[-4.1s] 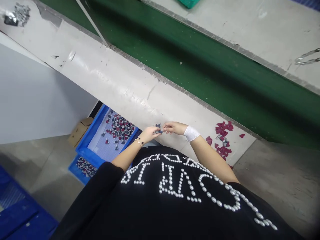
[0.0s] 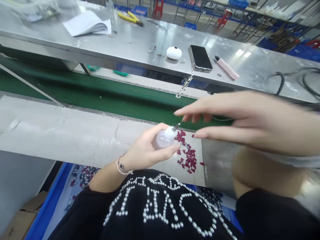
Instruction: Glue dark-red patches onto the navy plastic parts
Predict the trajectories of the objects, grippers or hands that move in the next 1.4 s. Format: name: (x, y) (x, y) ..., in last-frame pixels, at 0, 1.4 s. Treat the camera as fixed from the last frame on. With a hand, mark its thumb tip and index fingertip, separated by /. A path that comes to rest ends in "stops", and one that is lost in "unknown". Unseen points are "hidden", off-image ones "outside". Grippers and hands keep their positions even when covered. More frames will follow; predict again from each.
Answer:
white needle-tip glue bottle: (166, 137) (152, 171)
left hand: (181, 149)/(175, 142) (152, 176)/(153, 169)
right hand: (191, 139)/(178, 123) (145, 181)/(148, 170)

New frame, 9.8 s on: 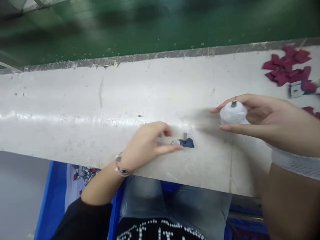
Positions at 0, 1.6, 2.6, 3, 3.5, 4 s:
white needle-tip glue bottle: (233, 115) (218, 102) stops
navy and white plastic part: (186, 143) (206, 152) (192, 147) stops
dark-red patch: hidden hidden (218, 156) (196, 162) stops
left hand: (177, 144)/(167, 136) (191, 134)/(177, 105) (189, 149)/(186, 145) (182, 152)/(181, 147) (177, 157)/(178, 157) (192, 163)/(184, 151)
right hand: (219, 121)/(216, 110) (303, 129)/(301, 122) (224, 160)/(219, 153) (205, 153)/(203, 154) (195, 165)/(192, 165) (198, 160)/(196, 162)

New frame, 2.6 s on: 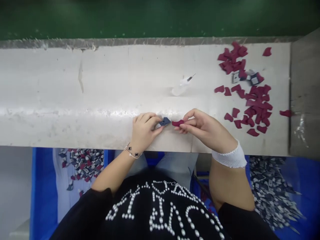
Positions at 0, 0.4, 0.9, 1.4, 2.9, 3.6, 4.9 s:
navy and white plastic part: (165, 122) (164, 121) (163, 121) (163, 121) (164, 118) (164, 119) (179, 182)
dark-red patch: (178, 123) (167, 133) (167, 134) (165, 129) (165, 120) (164, 120) (183, 198)
left hand: (164, 125)/(161, 122) (158, 127)/(157, 123) (153, 130)/(154, 130) (164, 134)/(158, 125) (164, 124)/(163, 122) (164, 124)/(162, 122) (182, 194)/(179, 181)
right hand: (179, 124)/(180, 123) (173, 125)/(173, 127) (168, 136)/(166, 137) (167, 129)/(166, 131) (163, 118)/(164, 119) (164, 121)/(165, 120) (183, 190)/(168, 179)

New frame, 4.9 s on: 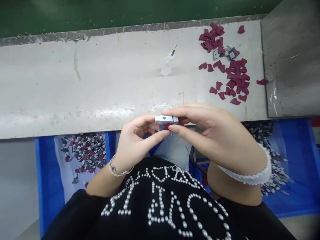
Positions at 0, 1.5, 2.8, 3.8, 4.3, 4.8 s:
navy and white plastic part: (166, 122) (173, 143) (173, 138) (167, 158) (156, 159) (144, 159)
dark-red patch: (169, 126) hidden (174, 144) hidden hidden hidden
left hand: (170, 133)/(166, 121) (175, 151)/(179, 147) (176, 150)/(174, 142) (185, 182)/(167, 156) unknown
right hand: (169, 124)/(157, 120) (183, 148)/(171, 137) (181, 146)/(163, 132) (180, 175)/(163, 160) unknown

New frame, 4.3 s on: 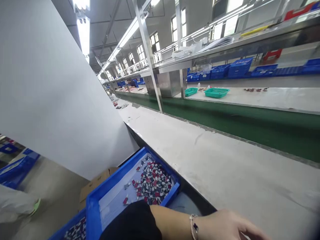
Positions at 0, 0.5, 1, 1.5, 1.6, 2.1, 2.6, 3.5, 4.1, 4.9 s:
navy and white plastic part: outside (266, 237) outside hidden hidden hidden hidden outside outside outside

